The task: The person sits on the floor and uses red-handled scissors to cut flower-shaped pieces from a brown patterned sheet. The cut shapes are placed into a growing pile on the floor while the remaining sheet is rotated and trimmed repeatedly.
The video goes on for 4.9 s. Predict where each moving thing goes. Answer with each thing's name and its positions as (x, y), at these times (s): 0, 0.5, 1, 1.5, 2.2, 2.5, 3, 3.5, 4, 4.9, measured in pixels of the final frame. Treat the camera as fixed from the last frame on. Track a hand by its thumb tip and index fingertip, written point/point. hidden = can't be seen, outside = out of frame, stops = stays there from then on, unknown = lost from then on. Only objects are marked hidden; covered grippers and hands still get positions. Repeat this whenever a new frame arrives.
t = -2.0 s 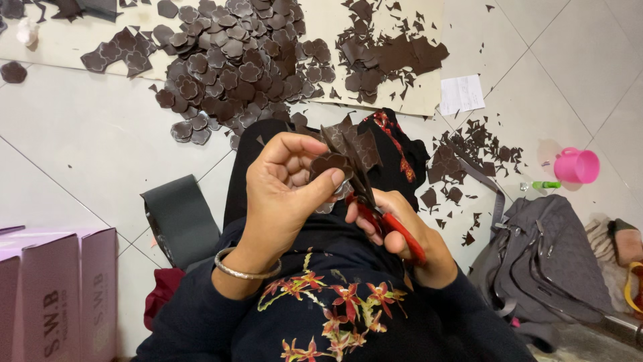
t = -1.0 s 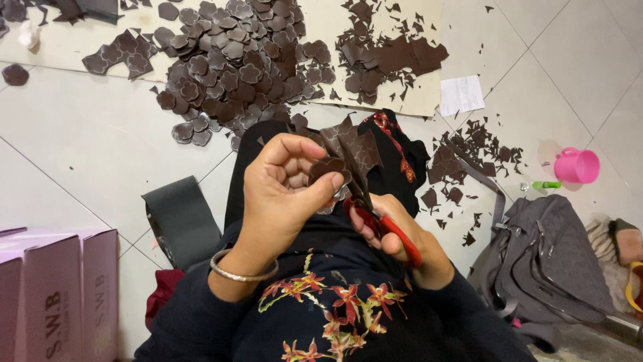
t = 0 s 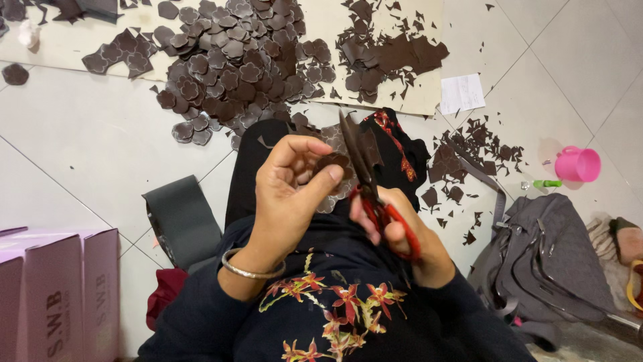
red-handled scissors: (370, 195) (368, 196) (368, 204) (368, 204) (363, 198) (372, 165) (396, 144) (375, 156) (380, 151) (338, 184)
small brown flower cutout: (334, 166) (323, 165) (325, 169) (325, 171) (325, 169) (335, 162) (347, 165) (335, 165) (332, 159) (312, 152)
left hand: (338, 169)/(327, 149) (333, 168)/(318, 138) (334, 171)/(311, 130) (333, 173)/(311, 129) (333, 170)/(318, 136) (333, 164)/(330, 155) (326, 163)/(335, 164) (323, 157)/(328, 158) (319, 156)/(322, 152) (314, 153)/(303, 150)
right hand: (403, 230)/(359, 217) (387, 235)/(351, 201) (399, 240)/(348, 214) (401, 237)/(347, 220) (395, 224)/(357, 227) (349, 193)/(349, 177) (365, 160)/(361, 170) (353, 180)/(353, 173) (356, 172)/(349, 173) (351, 213)/(320, 194)

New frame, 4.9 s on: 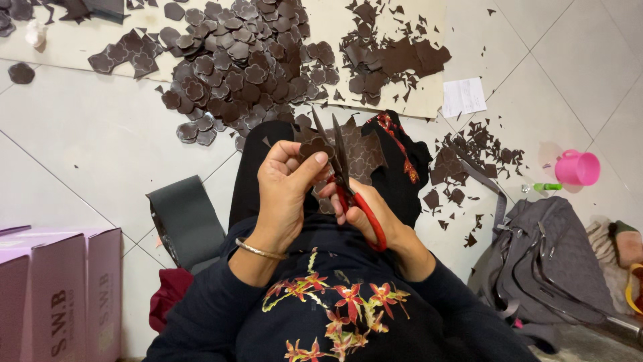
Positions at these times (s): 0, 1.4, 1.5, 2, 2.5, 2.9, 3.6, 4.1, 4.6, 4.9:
red-handled scissors: (343, 185) (349, 187) (349, 186) (350, 188) (362, 178) (363, 171) (391, 157) (434, 150) (480, 157) (482, 156)
small brown flower cutout: (316, 153) (319, 155) (319, 155) (317, 156) (251, 91) hidden hidden hidden hidden hidden
brown flower-patterned sheet: (352, 156) (352, 156) (352, 156) (352, 156) (352, 156) (352, 156) (320, 156) (345, 146) (369, 135) (359, 145)
left hand: (319, 154)/(308, 151) (322, 157)/(312, 153) (322, 159)/(313, 154) (320, 159)/(311, 154) (255, 88)/(243, 71) (306, 160)/(297, 130) (297, 159)/(296, 135) (285, 159)/(295, 136) (293, 161)/(303, 138) (265, 162)/(291, 156)
right hand: (356, 214)/(324, 195) (384, 213)/(327, 207) (385, 211)/(328, 206) (384, 209)/(340, 213) (372, 189)/(350, 195) (362, 184)/(355, 189) (372, 169)/(370, 171) (394, 162)/(411, 156) (431, 154)/(453, 153) (424, 156)/(448, 153)

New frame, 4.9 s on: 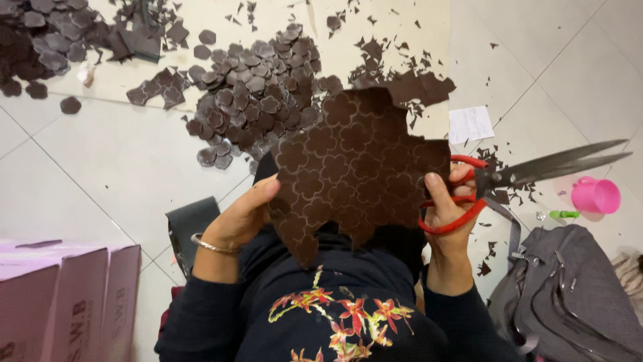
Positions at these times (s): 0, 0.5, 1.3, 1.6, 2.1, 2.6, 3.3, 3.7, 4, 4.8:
red-handled scissors: (486, 180) (483, 177) (432, 183) (421, 190) (418, 190) (394, 186) (357, 230) (347, 235) (350, 236) (357, 238)
brown flower-patterned sheet: (357, 166) (342, 181) (317, 131) (329, 135) (295, 167) (245, 135) (226, 134) (239, 137) (240, 143) (240, 154)
left hand: (275, 184)/(300, 178) (263, 205)/(280, 211) (282, 175)/(267, 139) (310, 189)/(289, 146) (307, 211)/(312, 180) (276, 193)/(275, 175) (274, 185)/(270, 163) (293, 192)/(295, 177) (307, 194)/(310, 182) (318, 197)/(328, 196)
right hand: (429, 180)/(452, 177) (425, 176)/(449, 169) (430, 207)/(402, 191) (379, 219)/(389, 186) (381, 205)/(385, 202) (372, 204)/(373, 192) (347, 253)/(347, 237) (347, 260)/(338, 246) (347, 259)/(343, 252) (355, 262)/(358, 257)

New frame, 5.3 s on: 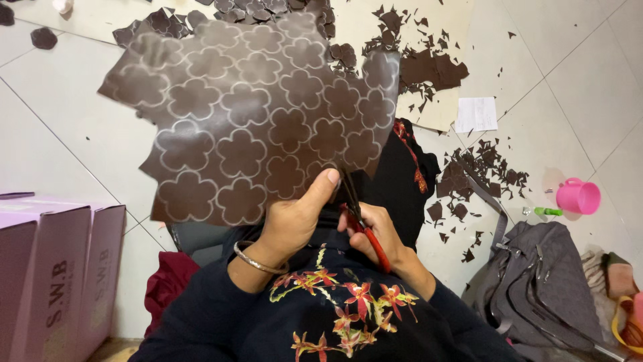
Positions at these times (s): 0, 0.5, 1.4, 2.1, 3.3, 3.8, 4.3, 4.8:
red-handled scissors: (359, 217) (366, 216) (371, 212) (375, 210) (365, 199) (362, 200) (360, 201) (363, 210)
brown flower-patterned sheet: (256, 119) (293, 113) (299, 113) (302, 110) (315, 105) (317, 105) (324, 110) (323, 110)
left hand: (330, 174)/(337, 184) (344, 185)/(349, 204) (350, 186)/(354, 202) (348, 187)/(355, 194) (342, 181)/(348, 167) (342, 180)/(348, 169) (341, 177)/(348, 161) (343, 188)/(350, 184)
right hand: (356, 241)/(344, 228) (374, 239)/(351, 216) (383, 236)/(353, 211) (384, 234)/(360, 213) (381, 221)/(349, 186) (374, 223)/(348, 197) (372, 223)/(347, 205) (385, 236)/(342, 205)

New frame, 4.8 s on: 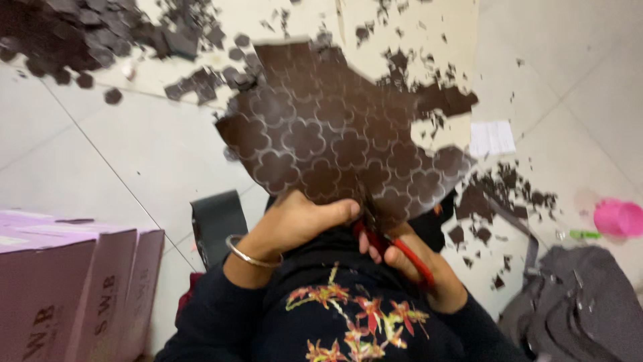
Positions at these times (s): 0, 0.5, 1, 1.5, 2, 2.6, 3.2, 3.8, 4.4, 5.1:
red-handled scissors: (376, 230) (378, 234) (382, 231) (382, 233) (382, 231) (383, 224) (370, 236) (356, 234) (367, 243) (372, 227)
brown flower-patterned sheet: (332, 139) (335, 129) (333, 129) (335, 129) (341, 123) (347, 117) (332, 161) (314, 160) (328, 162) (330, 132)
left hand: (352, 207)/(359, 204) (353, 212)/(360, 213) (358, 209)/(367, 210) (357, 213)/(361, 212) (363, 209)/(367, 212) (365, 202)/(372, 188) (341, 201)/(347, 189) (331, 204)/(332, 198) (342, 207)/(346, 197) (349, 191)/(352, 171)
right hand: (397, 254)/(357, 227) (400, 262)/(360, 231) (402, 261)/(365, 232) (407, 261)/(372, 243) (403, 253)/(370, 236) (400, 249)/(370, 238) (361, 271)/(360, 236) (572, 125)/outside (376, 257)/(370, 240) (380, 247)/(357, 237)

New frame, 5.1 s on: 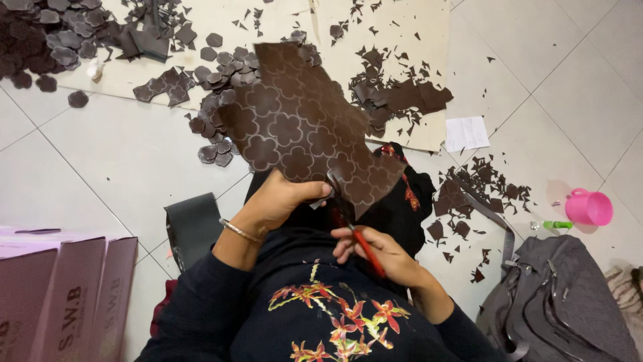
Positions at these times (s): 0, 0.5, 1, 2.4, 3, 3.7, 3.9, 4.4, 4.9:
red-handled scissors: (351, 225) (359, 242) (356, 242) (367, 244) (366, 247) (381, 233) (380, 242) (384, 250) (381, 253)
brown flower-patterned sheet: (304, 131) (316, 134) (311, 127) (323, 135) (323, 136) (297, 170) (311, 143) (325, 153) (334, 152)
left hand: (325, 189)/(328, 169) (338, 210)/(344, 192) (336, 210)/(344, 201) (346, 229)/(351, 228) (345, 227)/(350, 219) (273, 174)/(268, 142) (303, 181)/(317, 156) (319, 196)/(330, 157) (315, 198)/(329, 149)
right hand: (359, 245)/(337, 236) (353, 256)/(356, 238) (356, 265)/(348, 224) (382, 287)/(363, 271) (384, 281)/(362, 268) (389, 258)/(373, 248) (394, 270)/(370, 257) (404, 278)/(379, 270) (403, 276)/(383, 275)

